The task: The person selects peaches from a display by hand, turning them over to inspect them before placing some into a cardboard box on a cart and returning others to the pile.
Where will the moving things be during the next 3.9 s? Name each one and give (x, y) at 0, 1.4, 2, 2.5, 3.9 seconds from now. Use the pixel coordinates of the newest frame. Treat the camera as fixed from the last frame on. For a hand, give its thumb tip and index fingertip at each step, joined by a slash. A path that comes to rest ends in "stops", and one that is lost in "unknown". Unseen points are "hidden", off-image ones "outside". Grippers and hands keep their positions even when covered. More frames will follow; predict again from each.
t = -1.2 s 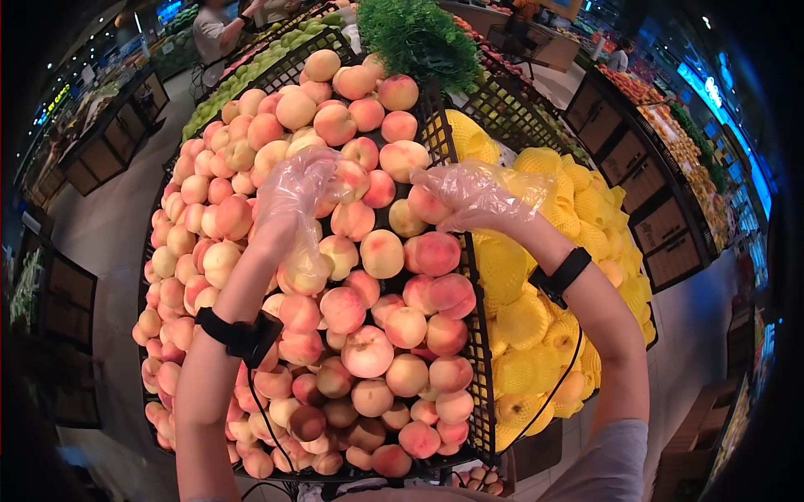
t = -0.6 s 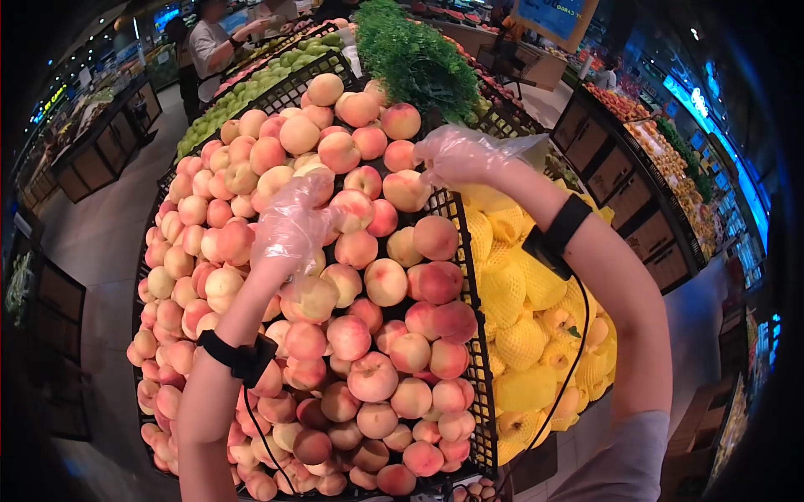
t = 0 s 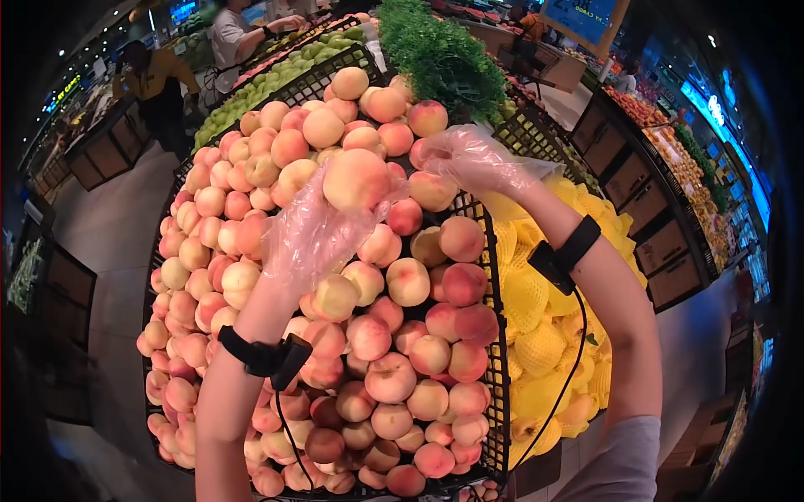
red-blushed peach: (356, 181) (306, 219) (303, 220) (333, 242) (391, 205)
red peach with a dark blemish: (432, 188) (389, 183) (400, 199) (416, 248) (598, 359)
left hand: (349, 175)/(369, 170) (305, 225)/(325, 210) (313, 235)/(318, 206) (364, 282)/(332, 212) (425, 246)/(406, 197)
right hand: (427, 169)/(418, 158) (410, 215)/(408, 204) (402, 230)/(388, 184) (405, 294)/(413, 202) (556, 397)/(601, 314)

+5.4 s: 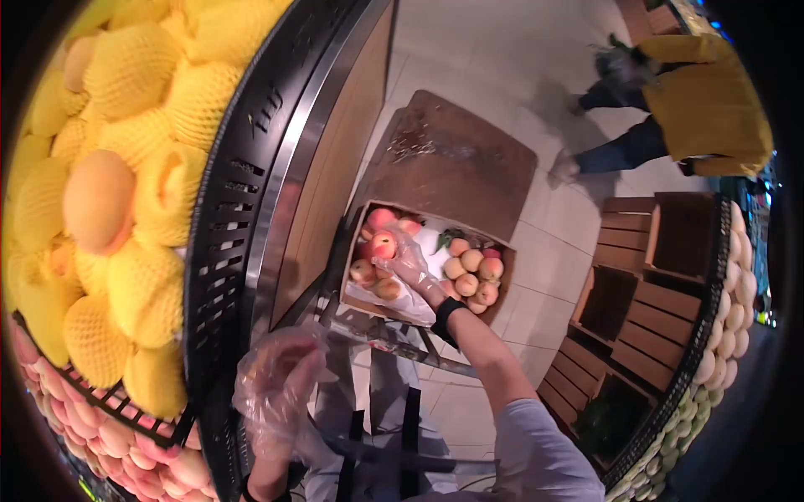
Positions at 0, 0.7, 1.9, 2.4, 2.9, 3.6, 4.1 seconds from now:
red peach with a dark blemish: (383, 245) (358, 270) hidden hidden hidden hidden hidden

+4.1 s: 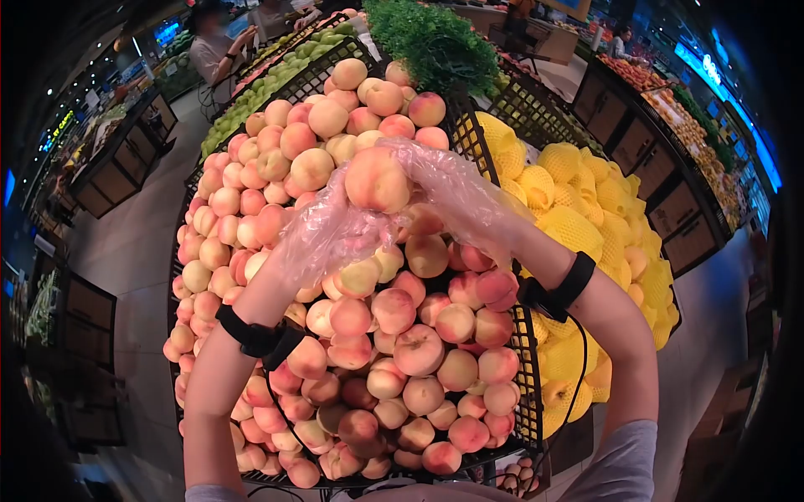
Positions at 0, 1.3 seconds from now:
left hand: (361, 206)/(374, 180) (364, 176)/(392, 177)
right hand: (400, 175)/(379, 162) (388, 207)/(375, 178)

